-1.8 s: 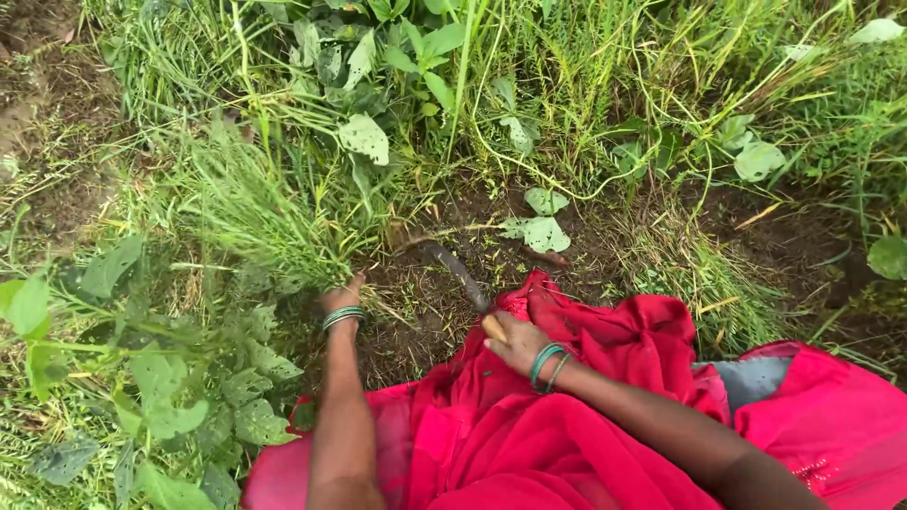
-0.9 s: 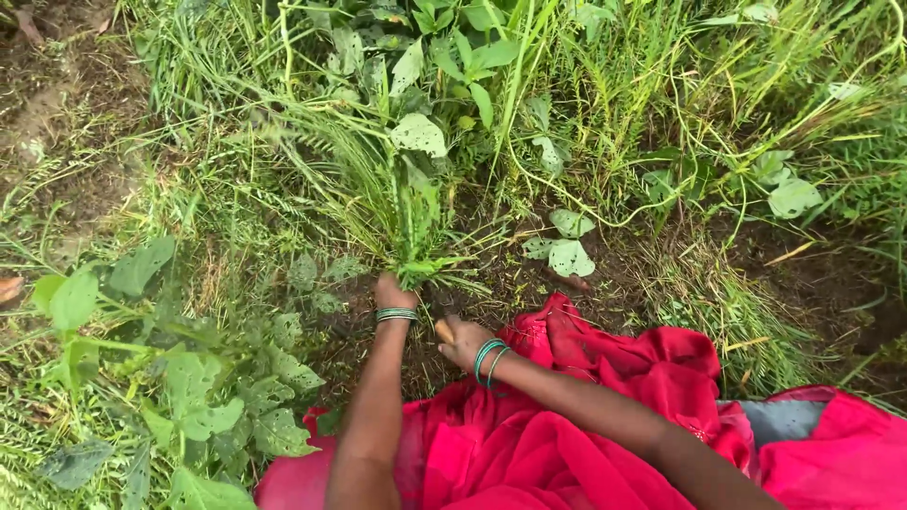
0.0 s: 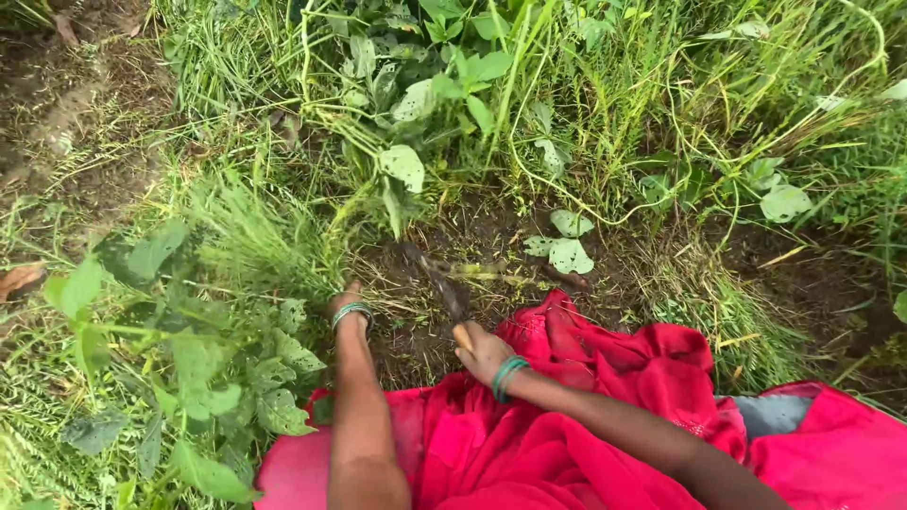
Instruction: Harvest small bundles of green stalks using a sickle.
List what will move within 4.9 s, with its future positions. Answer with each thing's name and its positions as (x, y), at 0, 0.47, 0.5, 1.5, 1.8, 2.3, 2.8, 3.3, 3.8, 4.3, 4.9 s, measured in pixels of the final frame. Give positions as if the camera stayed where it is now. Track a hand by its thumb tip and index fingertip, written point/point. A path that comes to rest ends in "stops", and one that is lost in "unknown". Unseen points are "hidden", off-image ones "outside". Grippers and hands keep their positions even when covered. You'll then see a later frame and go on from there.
sickle with wooden handle: (445, 293) (421, 309) (425, 315) (448, 324) (468, 325) (492, 317) (536, 309) (469, 224) (525, 280) (471, 284) (459, 308)
large bundle of green stalks: (281, 241) (295, 241) (290, 236) (382, 201) (334, 170) (282, 190) (299, 159) (334, 190) (335, 201) (325, 206) (350, 205)
left hand: (355, 278)/(349, 290) (381, 279)/(359, 305) (376, 277)/(361, 295) (413, 281)/(400, 270) (372, 245)/(341, 237) (355, 256)/(331, 258) (376, 240)/(356, 232) (404, 256)/(379, 248) (405, 258)/(383, 257) (393, 264)/(349, 269) (415, 262)/(394, 263)
right hand: (456, 351)/(464, 330) (427, 334)/(432, 324) (428, 339)/(431, 328) (461, 360)/(462, 343) (502, 387)/(503, 364) (531, 376)/(529, 348) (562, 342)/(556, 310) (494, 268)/(501, 247) (547, 342)/(553, 313) (474, 316)/(482, 302) (464, 342)/(469, 321)

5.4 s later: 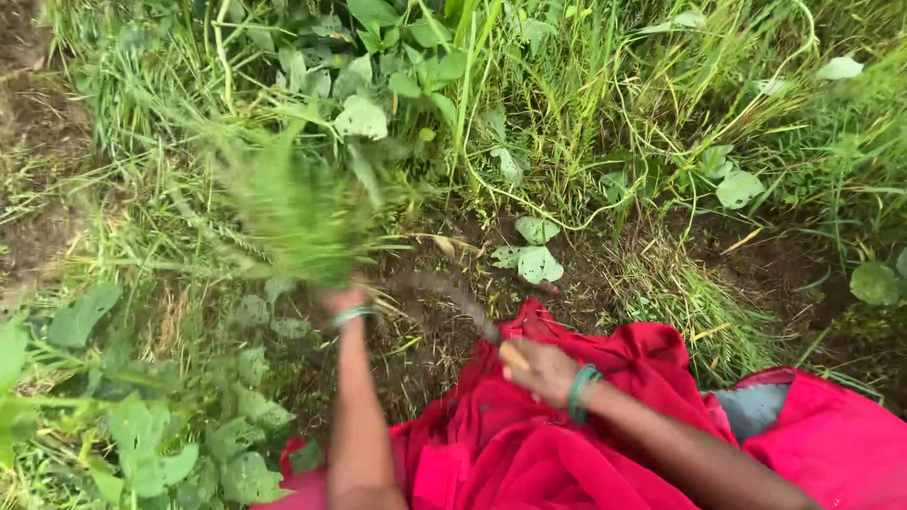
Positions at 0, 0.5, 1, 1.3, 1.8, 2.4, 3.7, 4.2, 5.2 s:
sickle with wooden handle: (473, 312) (473, 289) (444, 327) (434, 300) (431, 310) (452, 299) (470, 266) (455, 284) (491, 312)
large bundle of green stalks: (300, 220) (265, 251) (304, 237) (311, 243) (311, 246) (307, 235) (295, 238) (333, 212) (370, 221)
left hand: (351, 274)/(329, 274) (358, 273)/(337, 290) (353, 273)/(368, 263) (403, 280)/(376, 280) (397, 276)/(369, 278) (391, 264)/(367, 275) (398, 263)/(391, 291) (378, 255)/(394, 246) (397, 268)/(396, 260)
right hand: (505, 373)/(506, 353) (482, 343)/(492, 313) (447, 354)/(449, 333) (444, 327)/(446, 311) (447, 331)/(444, 310) (462, 339)/(457, 319) (471, 305)/(479, 280) (463, 322)/(465, 292) (498, 356)/(496, 332)

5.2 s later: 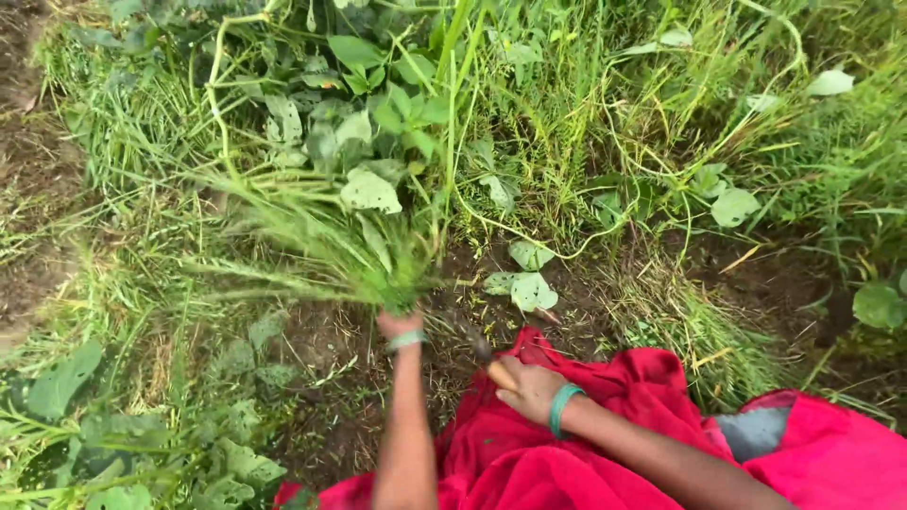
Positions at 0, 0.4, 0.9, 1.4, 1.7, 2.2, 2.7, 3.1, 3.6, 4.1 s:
sickle with wooden handle: (480, 348) (464, 360) (530, 313) (529, 355) (445, 405) hidden hidden hidden hidden hidden
large bundle of green stalks: (354, 252) (329, 253) (246, 309) (429, 310) (507, 324) (585, 327) (616, 338) (634, 332) (689, 232) (693, 259)
left hand: (384, 298)/(383, 289) (401, 293)/(384, 293) (324, 298)/(324, 301) (483, 348)/(489, 344) (552, 409)/(545, 406) (596, 439)/(593, 410) (622, 460)/(607, 440) (652, 489)/(619, 423) (663, 438)/(665, 387) (583, 454)/(585, 421)
right hand: (489, 395)/(487, 369) (473, 383)/(477, 357) (554, 399)/(558, 372) (547, 421)/(543, 396) (567, 382)/(561, 365) (579, 455)/(585, 378) (596, 434)/(598, 436) (617, 451)/(599, 417) (751, 357)/(762, 323) (790, 336)/(784, 295)

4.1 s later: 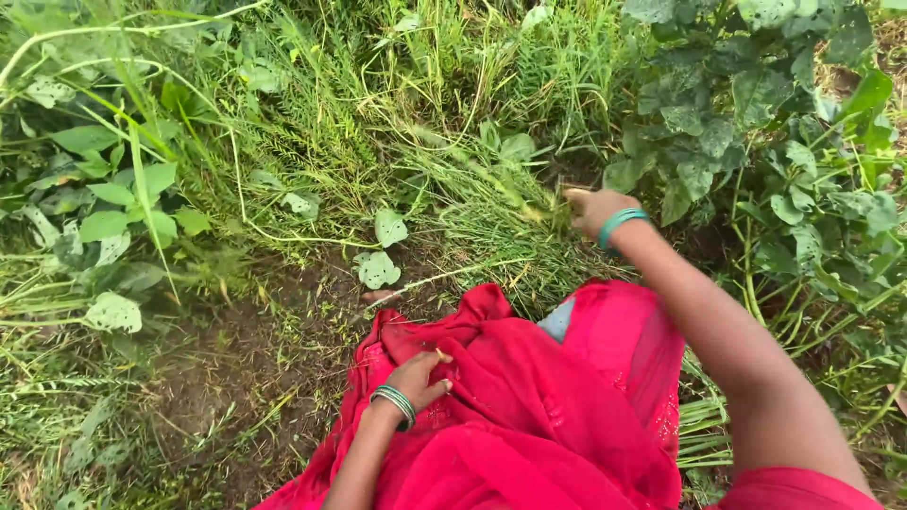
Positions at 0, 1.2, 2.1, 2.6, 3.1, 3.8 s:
sickle with wooden handle: hidden (353, 356) (357, 347) (365, 341) (331, 299) (458, 148)
large bundle of green stalks: (496, 191) (494, 213) (492, 278) (467, 294) (479, 313) (479, 313)
left hand: (450, 384)/(448, 357) (353, 339)/(358, 340) (364, 330)/(366, 329) (367, 324)/(367, 321) (383, 313)/(380, 311) (350, 421)/(341, 414)
right hand: (580, 224)/(568, 195) (480, 269)/(483, 229) (497, 221)/(516, 199) (476, 288)/(486, 262) (406, 376)/(397, 326) (491, 241)/(489, 223)

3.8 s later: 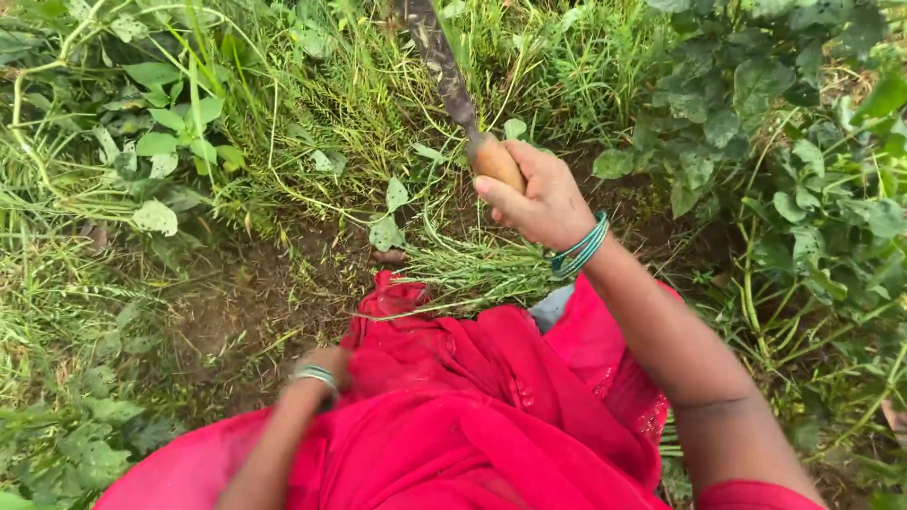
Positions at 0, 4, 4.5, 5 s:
sickle with wooden handle: (453, 92) (434, 197) (423, 195) (423, 191)
broad-leaved trailing vine: (102, 170) (13, 192) outside outside
left hand: (346, 374)/(339, 367) outside unknown
right hand: (477, 186)/(481, 173) (471, 253)/(478, 228) (463, 254)/(470, 227) (458, 247)/(464, 222)

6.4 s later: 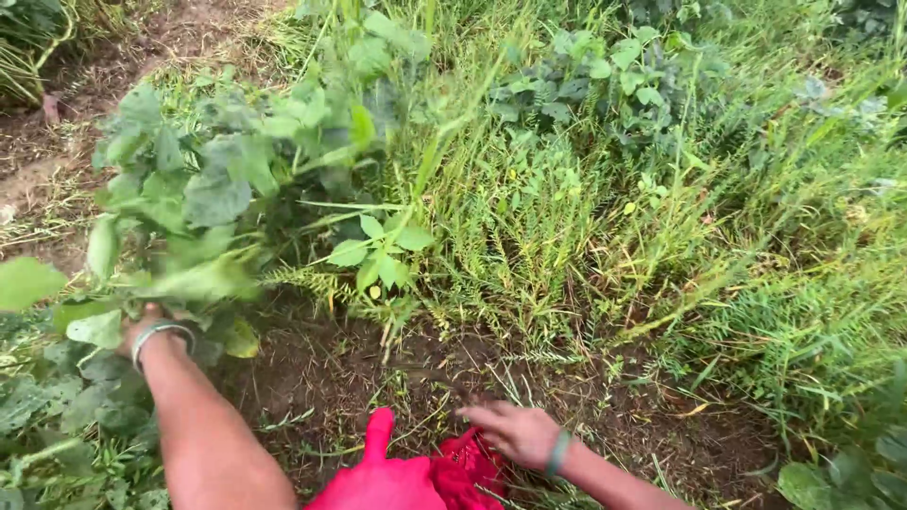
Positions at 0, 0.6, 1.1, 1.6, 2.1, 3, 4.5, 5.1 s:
sickle with wooden handle: (461, 397) (477, 249) (478, 409) (534, 256) (634, 391) (683, 371) (652, 452) (633, 460)
leafy bean plant: (191, 220) (146, 243) (215, 185) (254, 176) (309, 198) (309, 198) hidden hidden
small bunch of thin green stalks: hidden hidden hidden hidden hidden (623, 345) (617, 381) (630, 399)
left hand: (149, 297)/(124, 310) (119, 303)/(96, 310) (146, 253)/(151, 250) (251, 269)/(238, 235) (504, 394)/(514, 386) (481, 500)/(514, 466) (592, 432)/(564, 390) (587, 411)/(585, 393)
right hand: (485, 439)/(460, 412) (499, 300)/(490, 289) (509, 422)/(483, 416) (551, 308)/(547, 293) (655, 472)/(667, 445) (692, 440)/(693, 426) outside/(662, 486) (626, 504)/(639, 475)

